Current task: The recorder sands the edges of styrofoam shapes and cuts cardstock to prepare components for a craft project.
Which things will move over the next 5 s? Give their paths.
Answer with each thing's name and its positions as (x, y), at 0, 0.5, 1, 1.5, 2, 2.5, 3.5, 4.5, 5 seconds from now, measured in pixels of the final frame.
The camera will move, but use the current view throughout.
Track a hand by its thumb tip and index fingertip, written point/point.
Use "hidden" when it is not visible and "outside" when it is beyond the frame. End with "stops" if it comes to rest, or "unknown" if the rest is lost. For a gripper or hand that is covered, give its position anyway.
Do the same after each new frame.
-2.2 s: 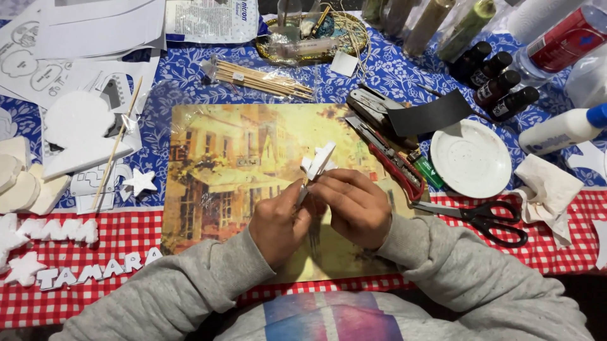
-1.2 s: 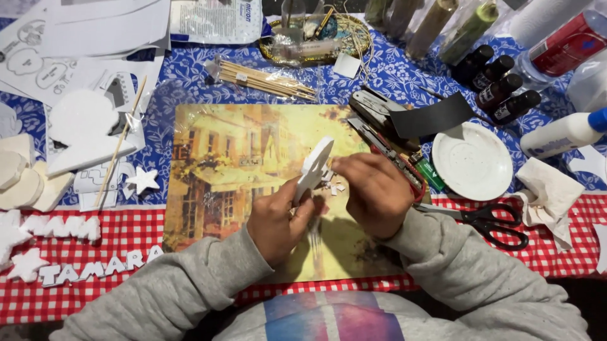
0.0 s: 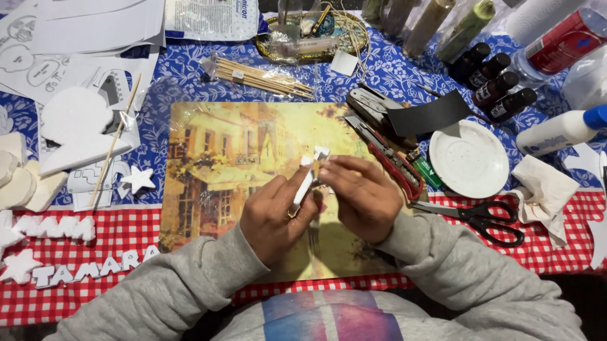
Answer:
white styrofoam number 2: (305, 185) (306, 184) (306, 182) (308, 183) (309, 184) (312, 182) (324, 183) (320, 176) (316, 174)
left hand: (313, 200)/(309, 163) (313, 203)/(306, 172) (315, 206)/(311, 178) (312, 198)/(309, 172) (314, 205)/(311, 168) (308, 195)/(304, 173) (313, 193)/(316, 186) (314, 202)/(297, 189) (305, 199)/(295, 189)
right hand: (341, 184)/(324, 172) (335, 192)/(311, 179) (328, 191)/(310, 184) (353, 179)/(330, 166) (347, 191)/(318, 181) (354, 148)/(351, 139) (354, 156)/(348, 147) (332, 201)/(320, 185) (331, 200)/(317, 184)

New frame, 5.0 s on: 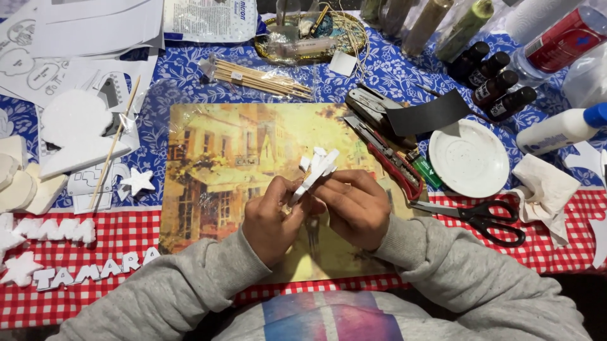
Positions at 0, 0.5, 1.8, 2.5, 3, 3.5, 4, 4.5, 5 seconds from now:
white styrofoam number 2: (316, 174) (307, 167) (309, 171) (311, 177) (313, 177) (314, 175) (303, 177) stops
small piece of sandpaper: hidden (309, 175) (326, 167) (317, 183) (332, 173) (329, 157) (308, 171) (306, 178) (312, 183)
left hand: (305, 200)/(295, 189) (305, 191)/(294, 187) (306, 185)/(306, 167) (307, 189)/(318, 175) (308, 191)/(317, 177) (309, 188)/(313, 175) stops
right hand: (331, 201)/(316, 184) (331, 191)/(313, 177) (346, 174)/(339, 165) (339, 188)/(323, 175) (356, 176)/(333, 173) (356, 165)/(338, 159) (328, 188)/(314, 175) (326, 199)/(310, 184) (335, 191)/(316, 180)

